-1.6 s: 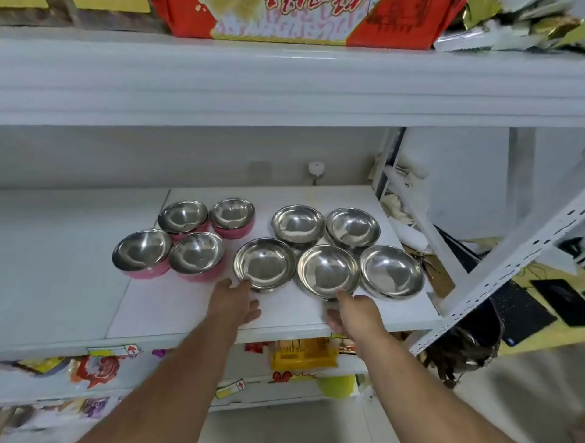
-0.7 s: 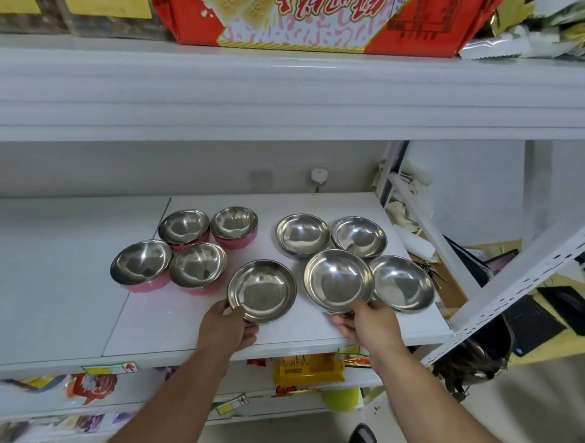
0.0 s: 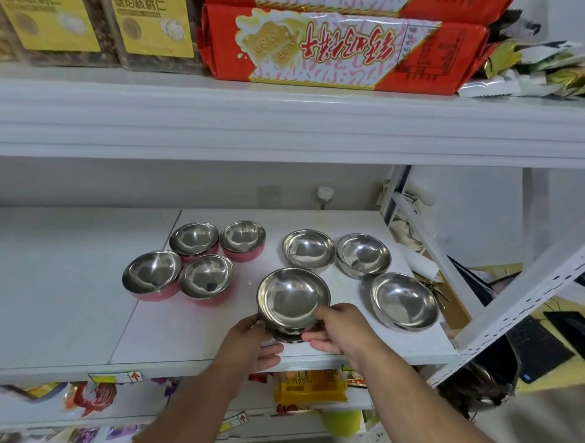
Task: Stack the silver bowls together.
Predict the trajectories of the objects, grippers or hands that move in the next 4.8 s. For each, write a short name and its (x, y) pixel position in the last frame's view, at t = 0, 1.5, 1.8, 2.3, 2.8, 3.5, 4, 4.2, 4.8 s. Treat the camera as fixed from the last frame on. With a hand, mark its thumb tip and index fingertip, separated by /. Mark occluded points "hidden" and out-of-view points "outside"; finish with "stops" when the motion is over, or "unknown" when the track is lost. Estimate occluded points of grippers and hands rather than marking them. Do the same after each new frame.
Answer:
silver steel bowl: (293, 299) (295, 319) stops
silver steel bowl: (308, 249) (308, 249) (309, 249) (301, 238) (286, 267) (293, 298) (292, 329) stops
silver steel bowl: (404, 301) (403, 298) (403, 297) (403, 288) (373, 260) (335, 265) (304, 282) (297, 290) (295, 290)
left hand: (266, 324)/(271, 319) (292, 251)/(289, 264) (293, 257)/(291, 266) (279, 253)/(284, 256) (254, 273)/(261, 275) (262, 297)/(264, 305) (261, 296)/(266, 294) (256, 298)/(268, 295) (251, 297)/(261, 279)
right hand: (316, 312)/(309, 316) (406, 315)/(398, 319) (408, 323)/(396, 321) (412, 314)/(402, 310) (388, 286)/(374, 288) (357, 286)/(344, 287) (328, 296)/(322, 299) (321, 299)/(320, 307) (335, 295)/(332, 303)

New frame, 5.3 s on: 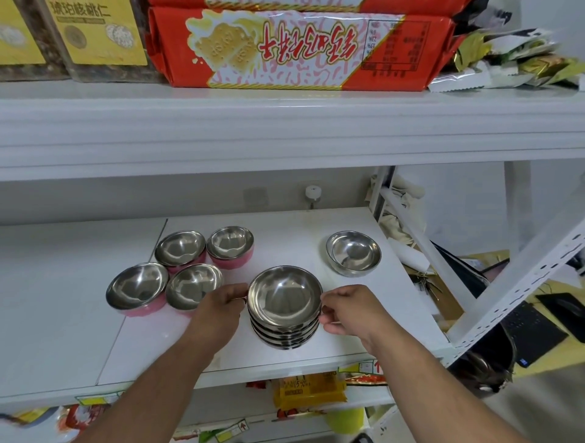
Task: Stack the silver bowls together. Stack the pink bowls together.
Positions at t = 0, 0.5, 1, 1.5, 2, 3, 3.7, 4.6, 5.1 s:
silver steel bowl: (284, 345) (284, 345) (284, 345) (284, 345) (284, 345) (284, 345) (322, 321) stops
silver steel bowl: (284, 340) (284, 340) (284, 340) (284, 340) (284, 340) (284, 340) (321, 313) stops
silver steel bowl: (284, 333) (284, 333) (284, 333) (284, 333) (284, 333) (284, 333) (322, 311) (326, 305) (326, 305)
silver steel bowl: (284, 298) (289, 309) (289, 309) (289, 309) (289, 309) (289, 309) (323, 304) (327, 299) (327, 299)
silver steel bowl: (353, 252) (353, 252) (353, 252) (356, 240) (303, 240) (284, 290) (322, 269) (328, 267) (328, 267)
left hand: (238, 305)/(259, 290) (288, 249)/(292, 239) (332, 236)/(330, 242) (329, 236)/(334, 233) (255, 237)/(269, 234) (236, 290)/(238, 288) (289, 279)/(305, 277) (182, 319)/(186, 316) (105, 309)/(100, 310)
right hand: (325, 298)/(319, 303) (366, 280)/(362, 283) (384, 257)/(384, 260) (386, 251)/(376, 252) (342, 248)/(327, 233) (321, 286)/(318, 289) (355, 264)/(339, 272) (251, 310)/(247, 318) (199, 302)/(188, 312)

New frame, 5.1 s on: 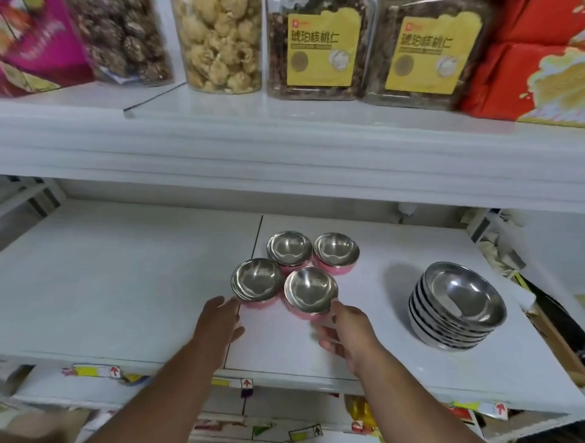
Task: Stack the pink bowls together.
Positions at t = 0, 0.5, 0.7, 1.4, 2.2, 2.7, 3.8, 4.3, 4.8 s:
pink bowl with steel interior: (257, 282) (258, 282) (259, 283) (288, 319) stops
pink bowl with steel interior: (311, 291) (312, 290) (314, 289) (288, 278) (282, 296) stops
pink bowl with steel interior: (290, 250) (290, 250) (290, 250) (290, 250) (290, 250) (285, 244) (288, 277) (284, 300) (284, 300)
pink bowl with steel interior: (335, 252) (335, 252) (335, 252) (335, 252) (335, 252) (335, 251) (333, 242) (290, 263) (292, 269)
left hand: (240, 300)/(227, 298) (248, 290)/(250, 290) (248, 292)/(250, 290) (267, 298)/(274, 298) (268, 250)/(267, 262) (272, 254)/(276, 256) (259, 272)/(259, 288) (248, 272)/(253, 279) (260, 281)/(268, 280)
right hand: (333, 310)/(326, 318) (333, 303)/(324, 308) (336, 304)/(326, 310) (313, 288)/(305, 293) (333, 270)/(333, 277) (336, 263)/(333, 269) (349, 260)/(337, 264) (308, 272)/(304, 283) (323, 284)/(321, 292)

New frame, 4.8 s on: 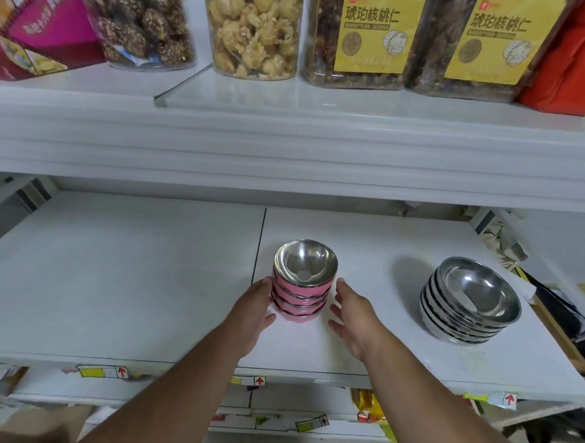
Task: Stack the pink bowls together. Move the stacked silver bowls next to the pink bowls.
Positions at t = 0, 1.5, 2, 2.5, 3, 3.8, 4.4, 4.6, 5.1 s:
pink bowl with steel interior: (299, 316) (197, 281) (196, 280) (196, 258) (199, 251) stops
pink bowl with steel interior: (300, 307) (181, 270) (183, 270) (189, 247) (197, 242) stops
pink bowl with steel interior: (301, 298) (189, 262) (189, 261) (191, 238) (194, 231) stops
pink bowl with steel interior: (305, 266) (192, 232) (192, 231) (190, 211) stops
left hand: (273, 279)/(279, 277) (164, 248)/(180, 246) (169, 276)/(178, 257) (170, 252)/(184, 238) (168, 266)/(167, 252) (280, 324)/(270, 295) (372, 381)/(360, 342) (409, 380)/(393, 340) (450, 299)/(425, 299)
right hand: (338, 281)/(334, 288) (217, 246)/(199, 253) (207, 273)/(196, 267) (204, 249)/(202, 259) (214, 255)/(209, 254) (307, 322)/(313, 294) (428, 388)/(430, 353) (473, 393)/(473, 362) (536, 323)/(513, 323)

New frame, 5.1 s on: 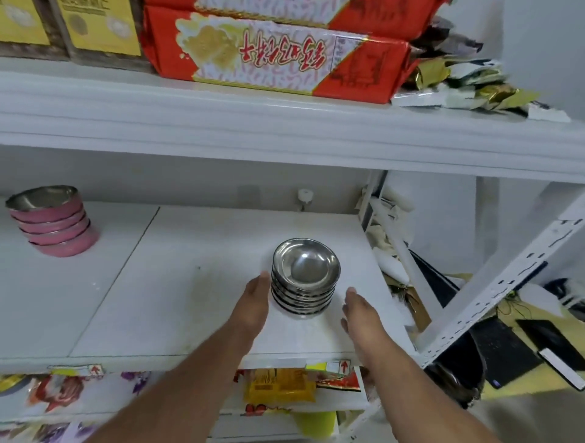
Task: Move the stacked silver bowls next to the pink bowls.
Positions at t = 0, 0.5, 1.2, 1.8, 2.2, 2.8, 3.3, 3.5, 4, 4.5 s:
silver steel bowl: (300, 313) (300, 313) (183, 339) (119, 331) (102, 318) (81, 305) (83, 307) (77, 306) (96, 273) (109, 253)
silver steel bowl: (301, 308) (301, 308) (182, 333) (118, 325) (102, 312) (82, 299) (84, 301) (79, 300) (98, 268) (110, 247)
silver steel bowl: (302, 301) (302, 303) (181, 326) (117, 319) (102, 305) (84, 293) (86, 296) (82, 294) (100, 262) (112, 241)
silver steel bowl: (303, 295) (303, 296) (180, 319) (116, 312) (102, 298) (85, 287) (88, 289) (84, 288) (102, 256) (113, 235)
silver steel bowl: (306, 265) (303, 265) (179, 279) (118, 272) (105, 262) (98, 254) (96, 256) (93, 255) (108, 229) (118, 214)
left hand: (267, 271)/(265, 276) (271, 270)/(282, 271) (106, 301)/(131, 296) (36, 291)/(70, 285) (32, 276)/(63, 272) (36, 262)/(65, 259) (50, 294)/(57, 272) (55, 310)/(67, 271) (76, 264)/(90, 243) (94, 246)/(107, 231)
right hand: (349, 289)/(347, 295) (339, 269)/(322, 275) (207, 285)/(202, 292) (141, 274)/(139, 281) (129, 264)/(122, 269) (115, 262)/(110, 267) (115, 287)/(136, 278) (114, 294)/(94, 280) (133, 257)/(115, 256) (136, 237)/(121, 238)

